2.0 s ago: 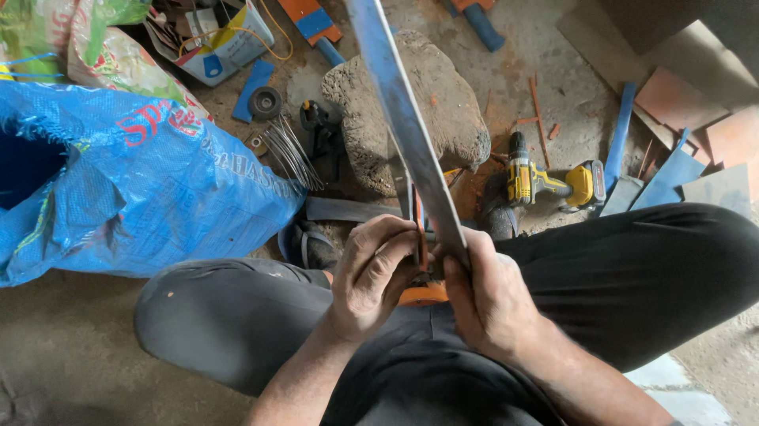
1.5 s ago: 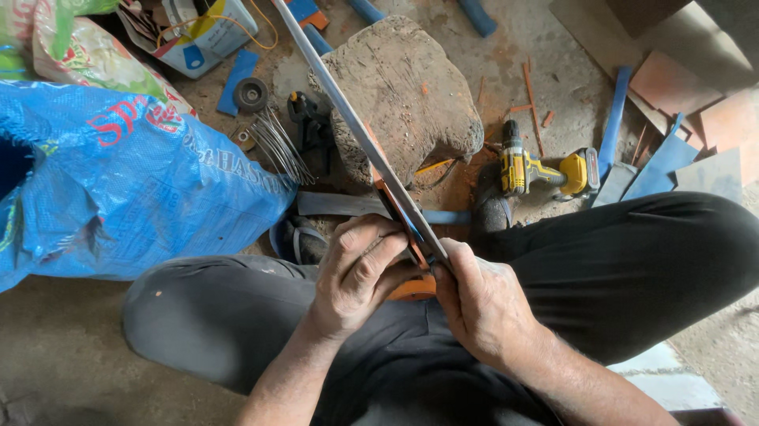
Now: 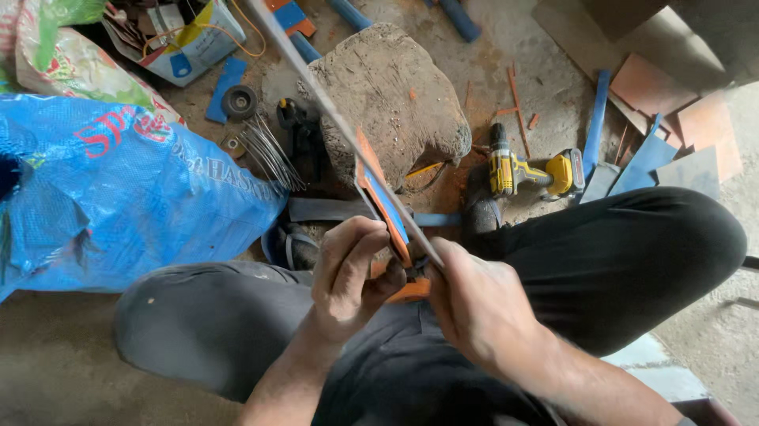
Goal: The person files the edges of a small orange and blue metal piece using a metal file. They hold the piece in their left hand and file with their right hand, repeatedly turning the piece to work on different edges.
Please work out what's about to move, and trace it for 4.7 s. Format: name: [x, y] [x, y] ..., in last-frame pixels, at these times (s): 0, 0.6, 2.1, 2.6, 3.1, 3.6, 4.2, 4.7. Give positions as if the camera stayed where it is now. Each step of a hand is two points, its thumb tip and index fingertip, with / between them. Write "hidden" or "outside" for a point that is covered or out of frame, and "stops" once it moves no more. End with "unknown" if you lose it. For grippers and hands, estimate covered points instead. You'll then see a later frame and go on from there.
long steel blade (file): [344, 130] [332, 117] [322, 124] [357, 124] [366, 141] [330, 126] [354, 137] [338, 127]

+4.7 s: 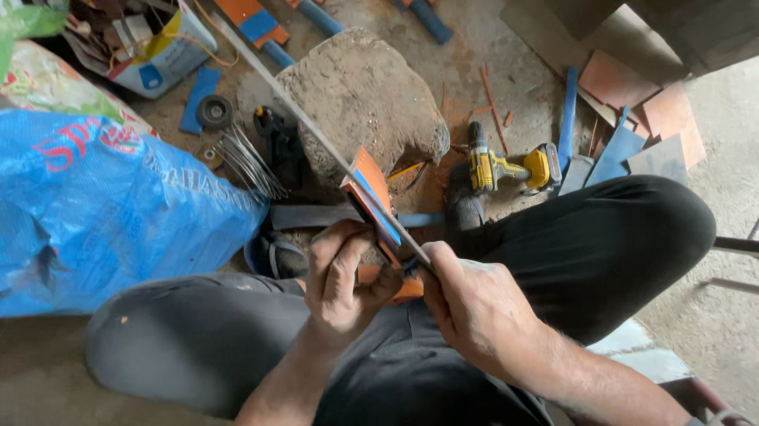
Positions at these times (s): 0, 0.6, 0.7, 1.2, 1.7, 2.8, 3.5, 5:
long steel blade (file): [315, 135] [302, 142] [316, 140] [309, 147] [341, 144] [331, 139] [335, 147] [314, 147]
left hand: [394, 254]/[368, 231] [395, 253]/[363, 231] [392, 253]/[359, 233] [393, 259]/[361, 240] [395, 267]/[360, 242] [403, 261]/[374, 237] [406, 266]/[376, 237] [398, 259]/[372, 237]

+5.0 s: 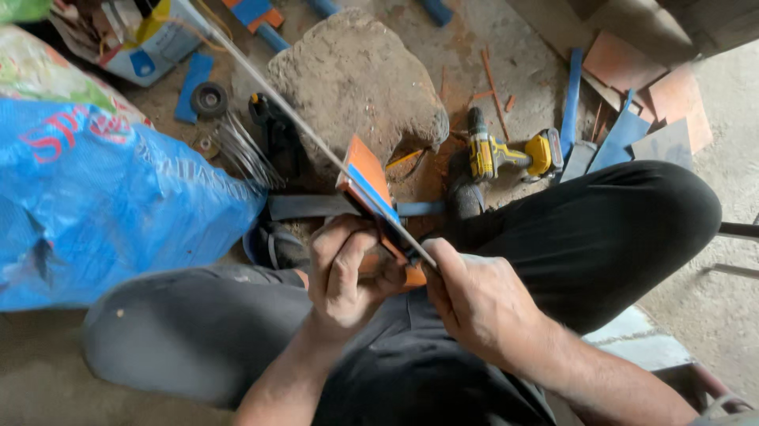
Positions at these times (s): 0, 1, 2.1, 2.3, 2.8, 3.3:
long steel blade (file): [311, 135] [309, 140] [294, 154] [306, 159] [299, 154] [313, 146]
orange and blue flat piece: [369, 195] [351, 207] [367, 211] [368, 217] [371, 211] [372, 208]
left hand: [400, 249]/[372, 228] [392, 266]/[357, 248] [411, 282]/[380, 265] [413, 283]/[382, 264] [413, 283]/[386, 261] [414, 278]/[386, 257]
right hand: [433, 288]/[431, 266] [422, 289]/[415, 264] [426, 302]/[421, 272] [424, 298]/[417, 270] [428, 303]/[421, 275] [434, 301]/[428, 275]

